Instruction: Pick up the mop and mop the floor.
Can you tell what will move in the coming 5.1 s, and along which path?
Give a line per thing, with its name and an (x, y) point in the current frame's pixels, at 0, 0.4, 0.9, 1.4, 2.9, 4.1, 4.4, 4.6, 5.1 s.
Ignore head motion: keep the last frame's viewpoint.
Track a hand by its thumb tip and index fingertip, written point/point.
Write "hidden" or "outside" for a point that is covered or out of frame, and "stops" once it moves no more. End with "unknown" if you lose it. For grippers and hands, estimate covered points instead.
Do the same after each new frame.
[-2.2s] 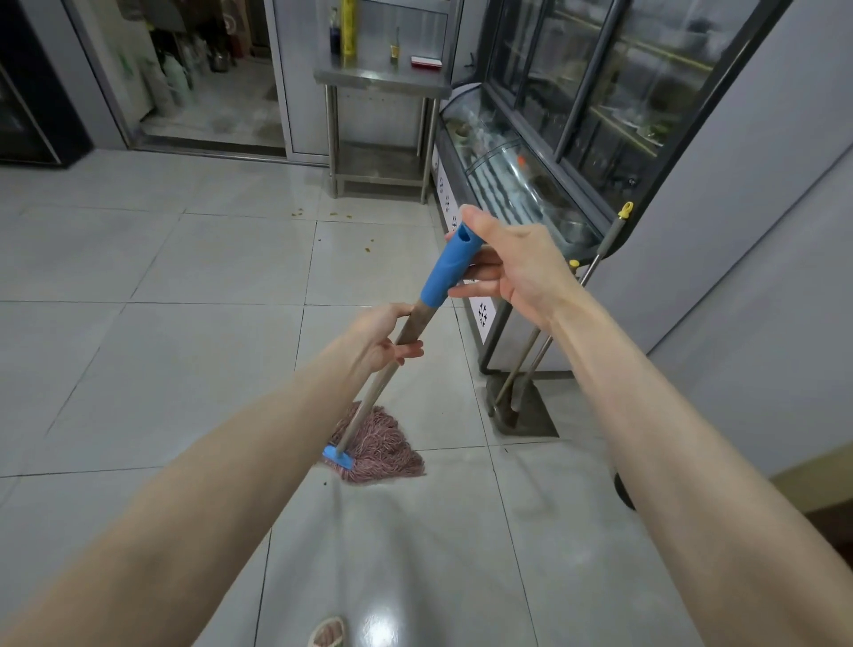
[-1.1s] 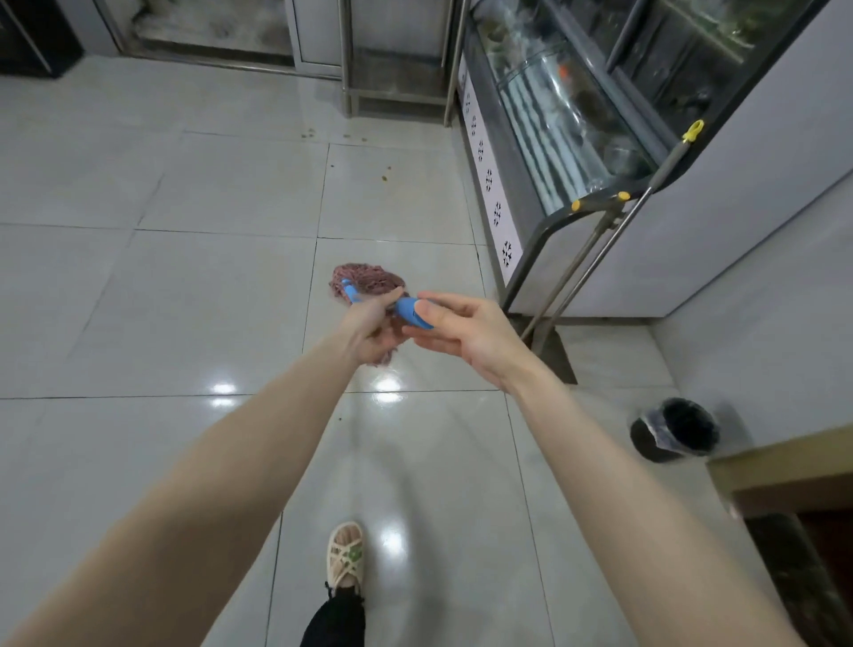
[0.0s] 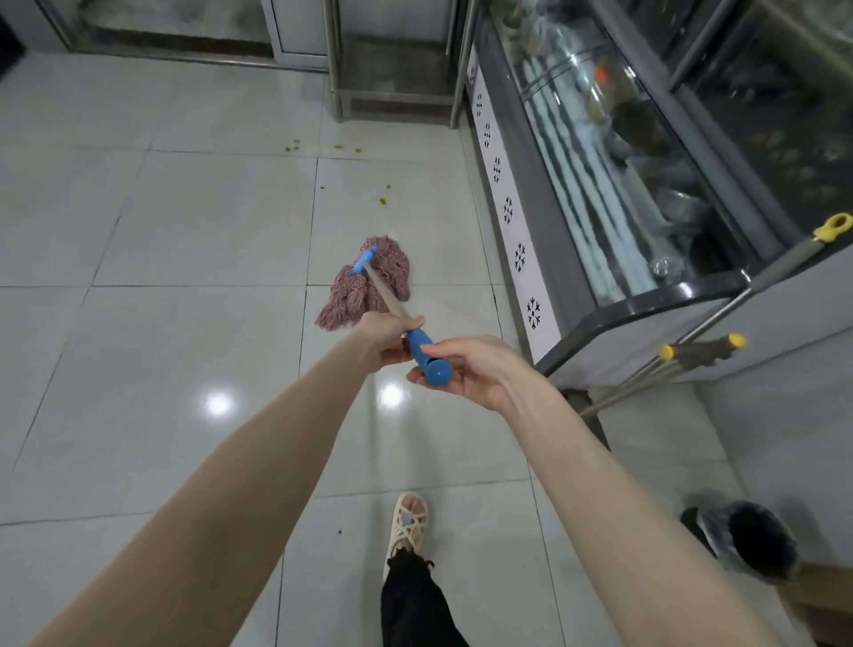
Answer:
pink string mop with blue grip: (385, 292) (397, 208) (377, 156) (346, 87) (374, 79) (356, 0) outside outside outside
left hand: (429, 318)/(421, 326) (422, 246)/(421, 258) (406, 203)/(404, 210) (364, 127)/(364, 131) (394, 117)/(396, 125) (382, 39)/(380, 44) (365, 30)/(362, 33) (333, 24)/(330, 25) (282, 23)/(282, 27)
right hand: (420, 352)/(419, 357) (420, 257)/(421, 258) (397, 205)/(401, 215) (345, 111)/(352, 121) (381, 98)/(394, 111) (367, 3)/(377, 13) outside/(360, 3) outside outside

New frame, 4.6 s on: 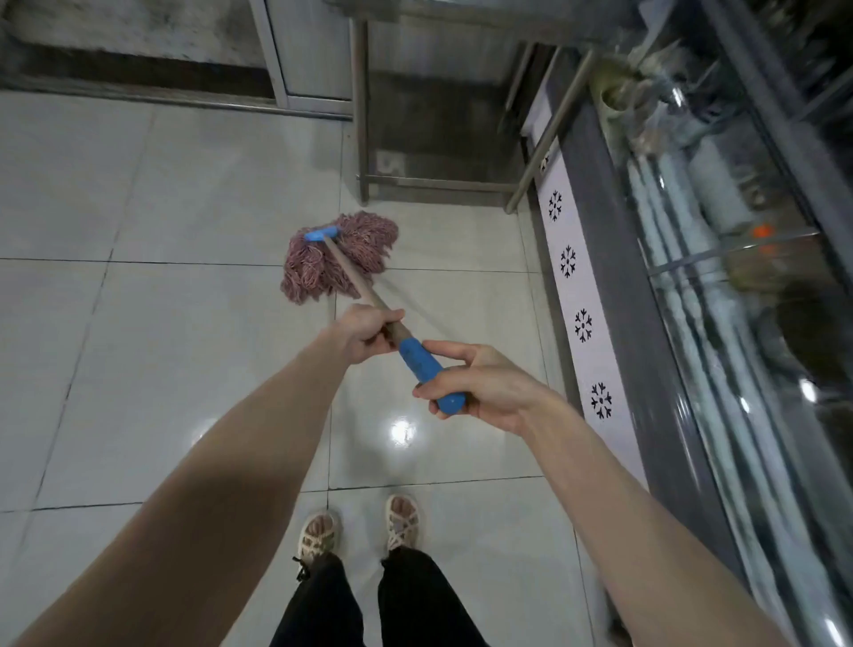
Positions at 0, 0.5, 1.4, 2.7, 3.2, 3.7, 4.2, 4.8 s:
pink string mop with blue grip: (360, 283) (258, 268) (354, 283) (398, 509) outside outside outside (78, 526)
left hand: (405, 314)/(401, 322) (311, 307)/(310, 312) (399, 317)/(394, 322) (461, 509)/(457, 521) (515, 633)/outside outside outside (191, 500)/(206, 485)
right hand: (416, 394)/(419, 346) (279, 390)/(304, 339) (364, 402)/(385, 352) outside/(477, 622) outside outside outside outside

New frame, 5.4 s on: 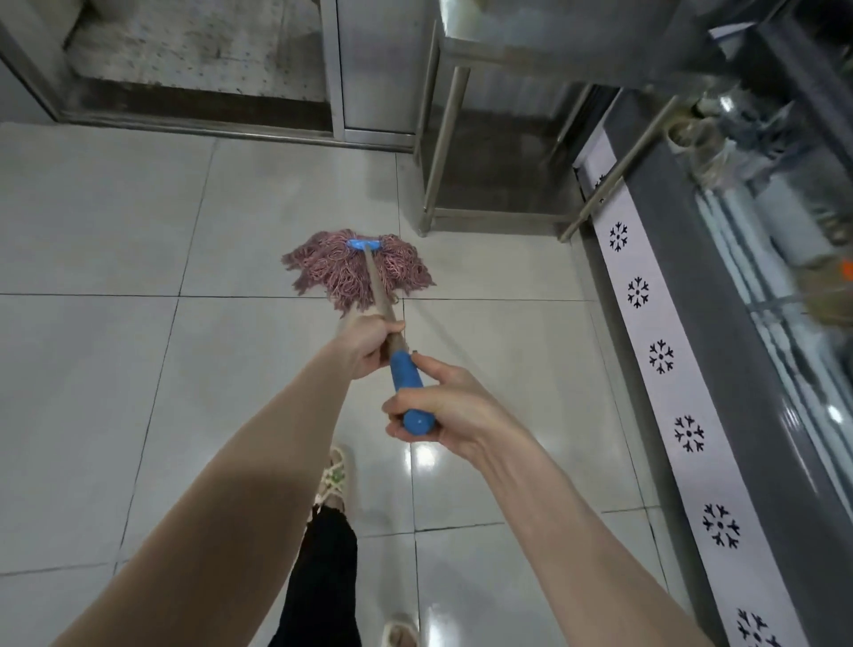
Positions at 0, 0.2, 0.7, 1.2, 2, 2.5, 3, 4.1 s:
pink string mop with blue grip: (380, 292) (367, 190) (368, 80) (396, 28) (407, 122) (421, 216) (602, 378) (622, 203)
left hand: (404, 325)/(403, 328) (394, 236)/(393, 237) (391, 132)/(390, 132) (412, 73)/(410, 71) (425, 174)/(424, 176) (449, 256)/(446, 261) (623, 396)/(625, 404) (624, 237)/(623, 236)
right hand: (381, 409)/(400, 358) (365, 260)/(386, 241) (367, 110)/(385, 115) (404, 40)/(414, 52) (413, 167)/(430, 164) (463, 284)/(465, 262) (722, 508)/(687, 450) (673, 256)/(660, 241)

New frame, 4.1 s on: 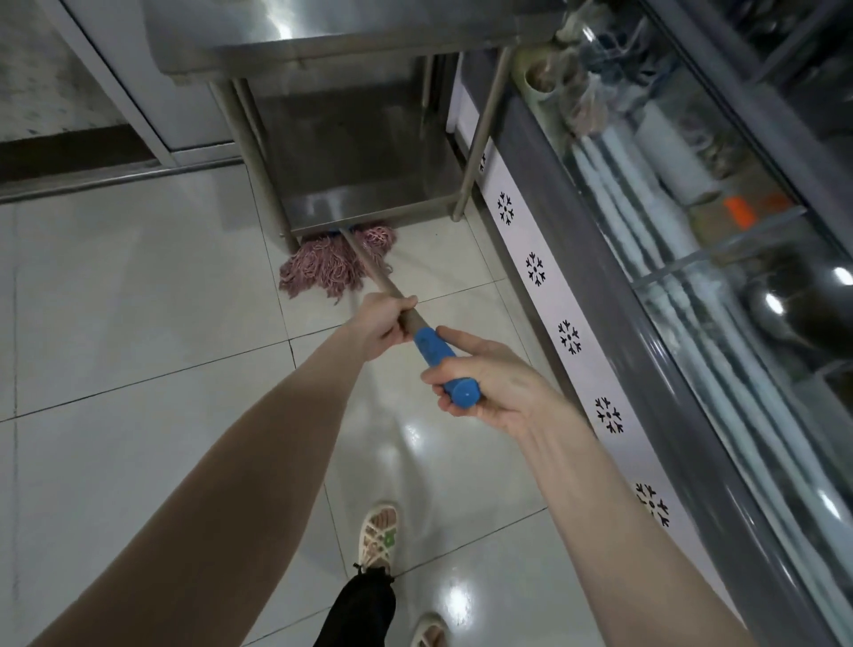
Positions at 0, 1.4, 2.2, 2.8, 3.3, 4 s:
pink string mop with blue grip: (381, 279) outside outside outside outside outside
left hand: (418, 300)/(414, 303) (694, 613)/(697, 633) outside outside outside outside
right hand: (423, 377)/(432, 329) outside outside outside outside unknown

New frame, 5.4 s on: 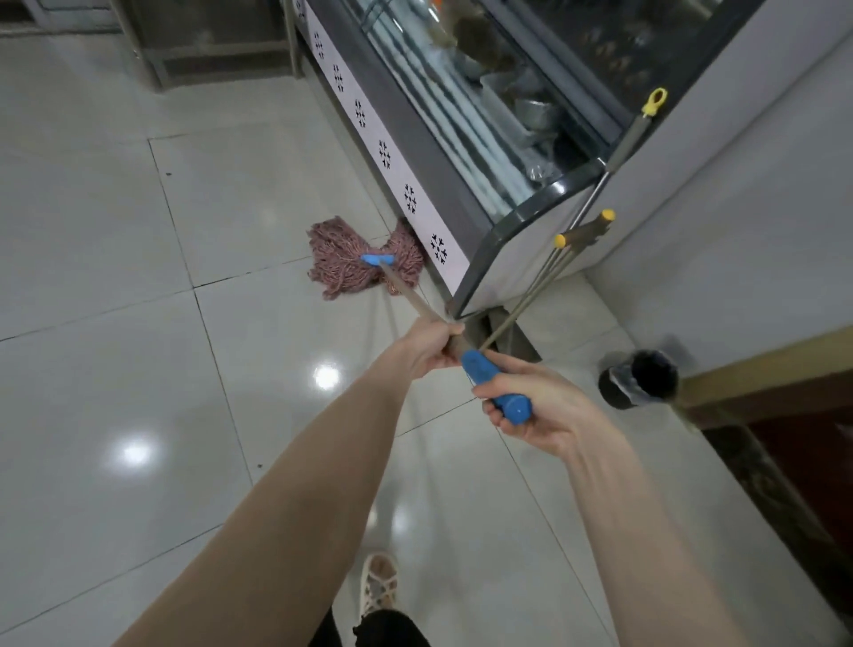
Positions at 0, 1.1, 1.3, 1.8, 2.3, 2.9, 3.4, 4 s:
pink string mop with blue grip: (417, 302) outside outside (227, 630) (577, 613) (491, 538) (372, 281) (321, 113)
left hand: (463, 327)/(459, 329) (63, 588)/(58, 607) (38, 623)/(34, 641) (334, 571)/(332, 591) (601, 564)/(598, 581) (499, 496)/(498, 511) (403, 296)/(401, 299) (363, 140)/(357, 135)
right hand: (470, 391)/(473, 349) outside outside outside outside outside/(571, 635) (420, 343)/(414, 307) (370, 122)/(366, 114)

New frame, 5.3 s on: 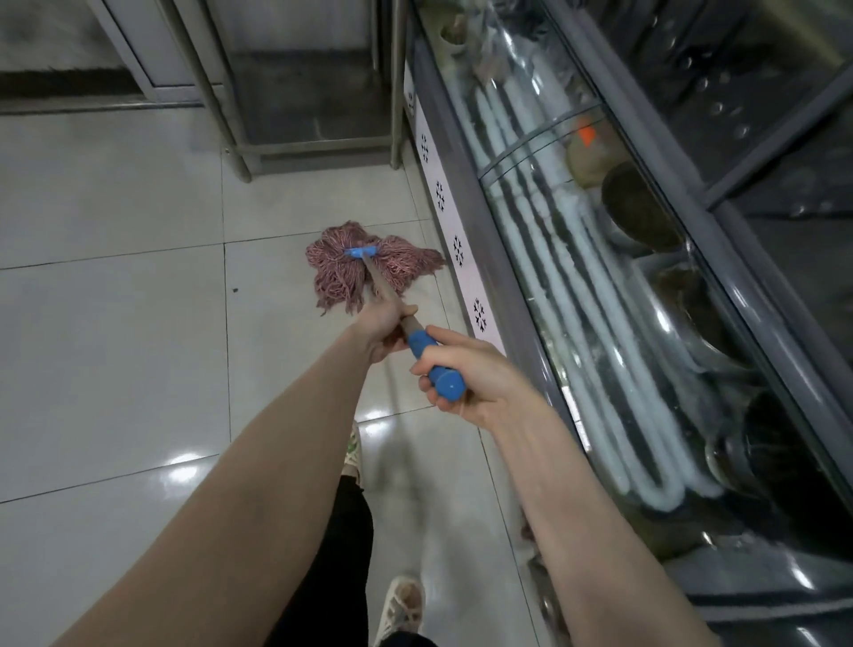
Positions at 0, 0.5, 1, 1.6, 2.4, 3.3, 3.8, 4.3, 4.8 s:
pink string mop with blue grip: (386, 289) (348, 128) (337, 68) (350, 31) (192, 90) (271, 231) (456, 338) (290, 478) outside
left hand: (414, 309)/(407, 308) (381, 173)/(377, 169) (370, 117)/(363, 114) (377, 80)/(373, 78) (253, 136)/(247, 139) (338, 263)/(331, 269) (499, 367)/(492, 372) (342, 487)/(340, 489) outside
right hand: (411, 372)/(413, 337) (361, 165)/(363, 137) (346, 90)/(348, 55) (359, 55)/(360, 44) (191, 118)/(195, 95) (330, 302)/(334, 270) (485, 456)/(498, 402) outside/(301, 569) outside

